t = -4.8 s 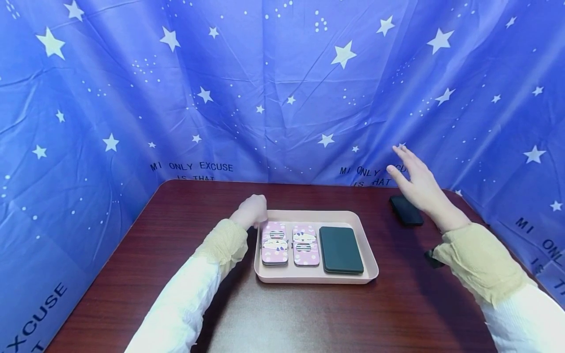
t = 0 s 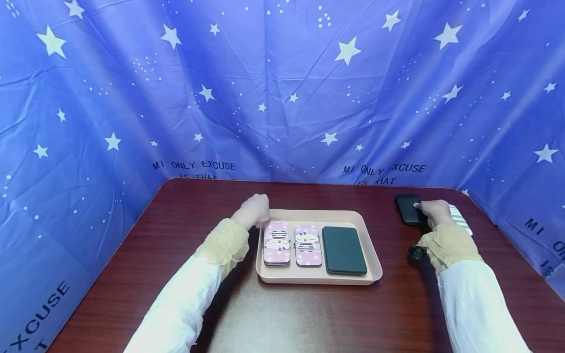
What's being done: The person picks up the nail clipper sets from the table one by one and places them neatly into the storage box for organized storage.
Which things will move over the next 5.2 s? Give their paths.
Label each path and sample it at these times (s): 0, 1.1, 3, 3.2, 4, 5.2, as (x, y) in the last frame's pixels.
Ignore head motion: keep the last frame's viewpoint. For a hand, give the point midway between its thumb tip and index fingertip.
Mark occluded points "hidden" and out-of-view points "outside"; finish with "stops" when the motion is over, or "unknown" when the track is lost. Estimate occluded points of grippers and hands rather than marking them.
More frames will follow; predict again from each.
black nail clipper case: (411, 209) hidden hidden hidden (381, 177) (347, 195)

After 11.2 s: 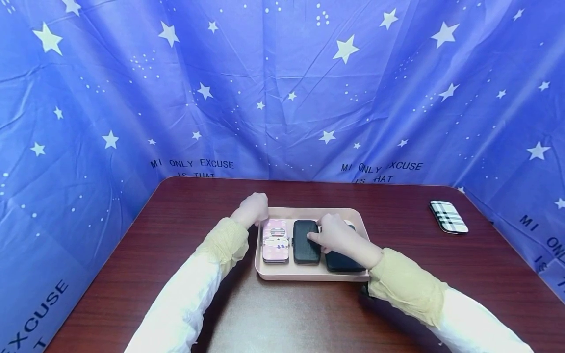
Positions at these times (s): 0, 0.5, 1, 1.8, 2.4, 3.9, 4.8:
right hand: (320, 229) (322, 223) (333, 207) (389, 163) (428, 154) (458, 182) (455, 203)

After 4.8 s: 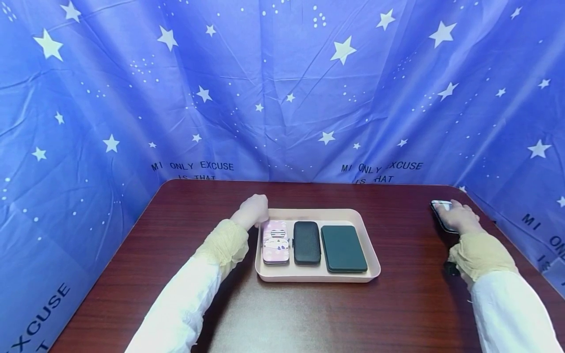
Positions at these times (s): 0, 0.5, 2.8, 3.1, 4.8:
white plaid nail clipper case: (448, 215) (447, 213) hidden (441, 204) hidden

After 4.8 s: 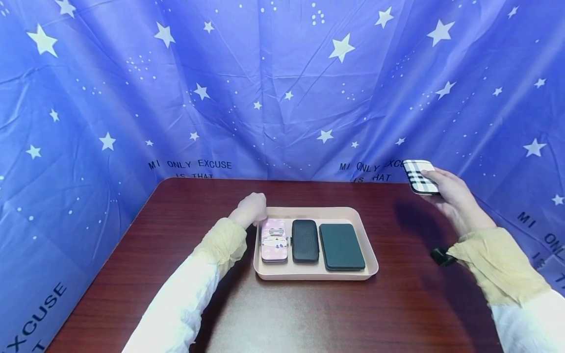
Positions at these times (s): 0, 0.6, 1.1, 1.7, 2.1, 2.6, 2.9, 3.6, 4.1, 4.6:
white plaid nail clipper case: hidden (406, 172) (392, 178) (372, 197) (358, 211) (349, 226) (345, 233) (341, 237) stops

